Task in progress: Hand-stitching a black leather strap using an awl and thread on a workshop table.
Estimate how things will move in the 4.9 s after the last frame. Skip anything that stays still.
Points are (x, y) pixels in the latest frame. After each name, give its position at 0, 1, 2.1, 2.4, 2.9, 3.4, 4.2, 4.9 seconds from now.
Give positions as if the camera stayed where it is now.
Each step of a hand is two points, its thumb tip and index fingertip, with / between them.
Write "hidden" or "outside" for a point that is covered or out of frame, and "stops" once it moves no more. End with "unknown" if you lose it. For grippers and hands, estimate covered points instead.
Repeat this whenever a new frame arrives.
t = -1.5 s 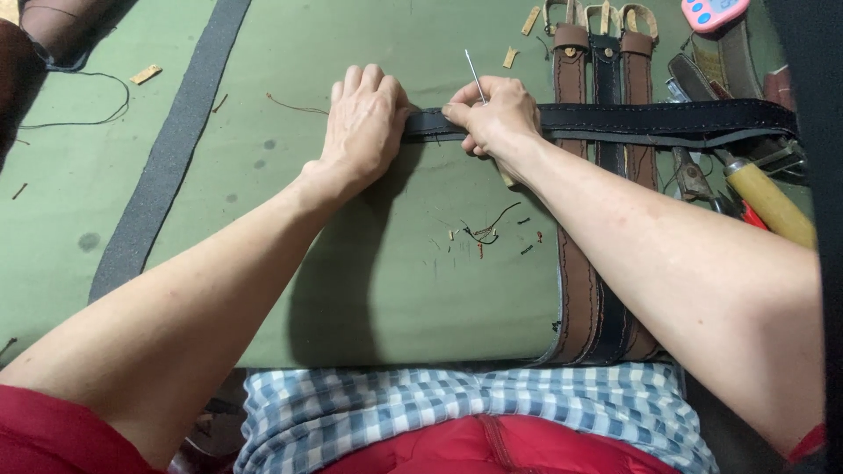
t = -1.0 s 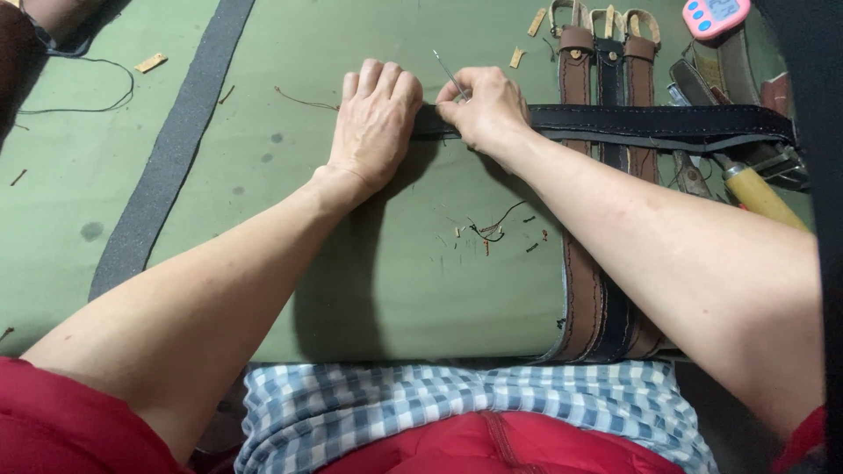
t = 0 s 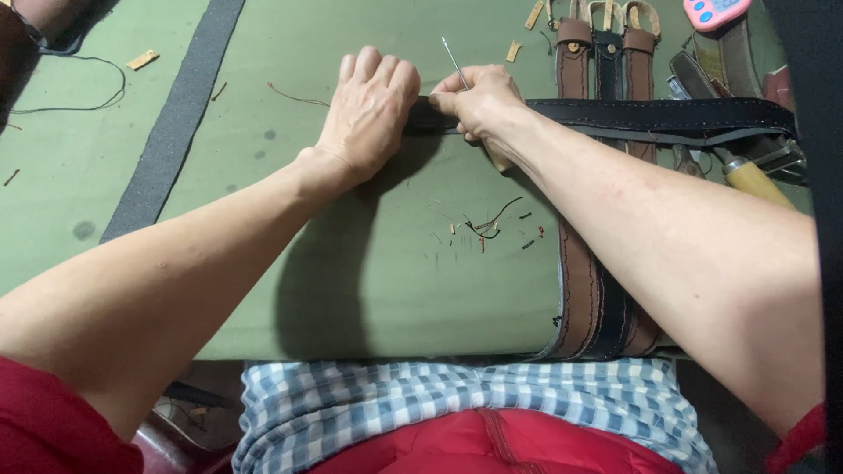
wooden-handled awl: (477, 105) (471, 105) (466, 145) (462, 147) (460, 148) (461, 149) (461, 145) (461, 139)
thin dark stitching thread: (328, 104) (358, 91) (413, 94) stops
left hand: (390, 98)/(401, 95) (332, 73)/(351, 82) (415, 92)/(407, 105) (414, 89)/(406, 103) (410, 105)/(414, 106) (408, 103)/(416, 107) (408, 100)/(415, 104) (415, 103)/(416, 105)
right hand: (428, 99)/(437, 100) (429, 101)/(435, 101) (450, 113)/(444, 87) stops

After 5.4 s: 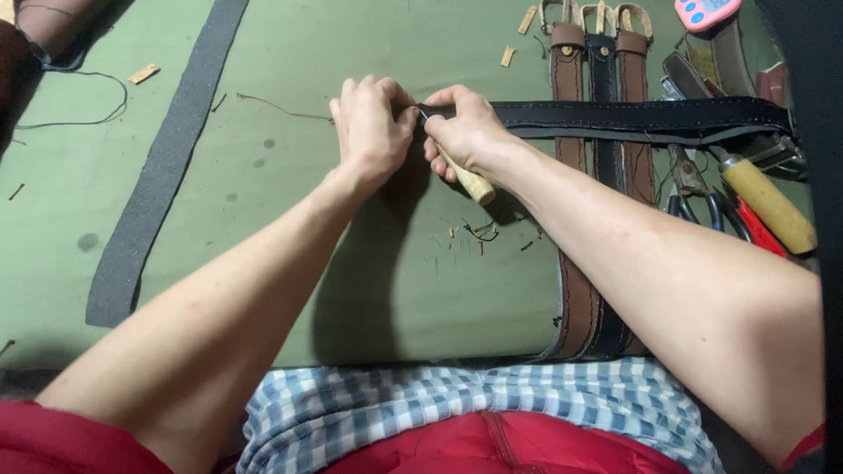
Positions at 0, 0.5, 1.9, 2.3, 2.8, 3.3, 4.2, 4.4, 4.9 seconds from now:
wooden-handled awl: (456, 162) (453, 168) (450, 147) stops
thin dark stitching thread: (329, 118) (333, 122) (399, 106) (406, 105) (408, 95) (409, 104) (407, 101) (410, 91) (418, 101)
left hand: (410, 108)/(409, 112) (411, 116)/(409, 123) (394, 100)/(393, 99) (406, 96)/(406, 94) (403, 87)/(399, 95) (411, 105)/(383, 103) (392, 91)/(387, 91) (404, 78)/(390, 86) (420, 107)/(415, 109)
right hand: (438, 127)/(429, 102) (433, 124)/(428, 111) (441, 146)/(441, 101) (441, 143)/(440, 99) (440, 144)/(439, 101) (443, 145)/(436, 101) (444, 143)/(437, 100) (443, 142)/(445, 94) (445, 140)/(449, 94)

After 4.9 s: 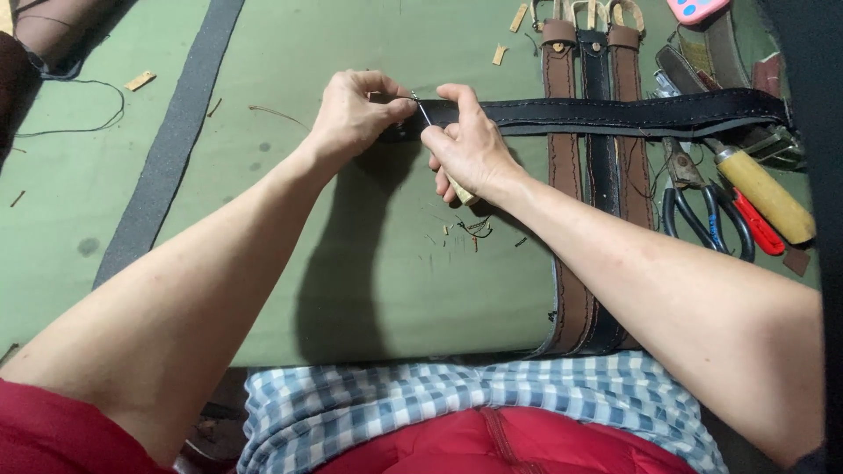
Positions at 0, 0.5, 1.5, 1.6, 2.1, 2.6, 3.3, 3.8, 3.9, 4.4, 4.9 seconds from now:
wooden-handled awl: (441, 147) (438, 148) (457, 141) (445, 145) (433, 108) (434, 109) (439, 120) (442, 118) (444, 123) (500, 130) (454, 112)
left hand: (412, 105)/(408, 107) (407, 105)/(407, 108) (400, 93)/(400, 108) (400, 93)/(397, 106) (400, 98)/(391, 111) (400, 99)/(389, 113) (401, 95)/(395, 112) (400, 96)/(392, 113) (400, 96)/(396, 112) (398, 95)/(404, 110) (396, 108)/(391, 110)
right hand: (437, 137)/(441, 91) (432, 136)/(423, 107) (442, 114)/(424, 92) (436, 124)/(417, 91) (412, 110)/(420, 101) (426, 105)/(422, 110) (421, 115)/(419, 117) (425, 113)/(421, 114) (422, 120)/(420, 120) (475, 116)/(475, 112) (401, 108)/(424, 113)

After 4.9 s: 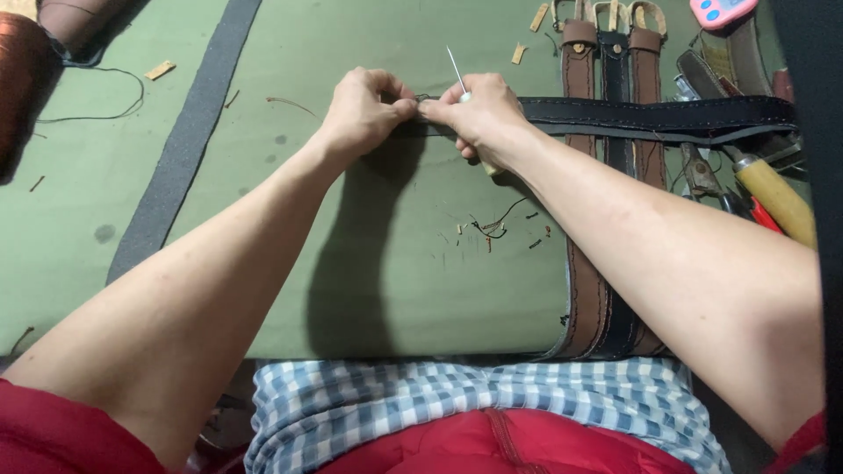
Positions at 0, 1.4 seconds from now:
right hand: (419, 105)/(441, 110) (431, 84)/(441, 102)

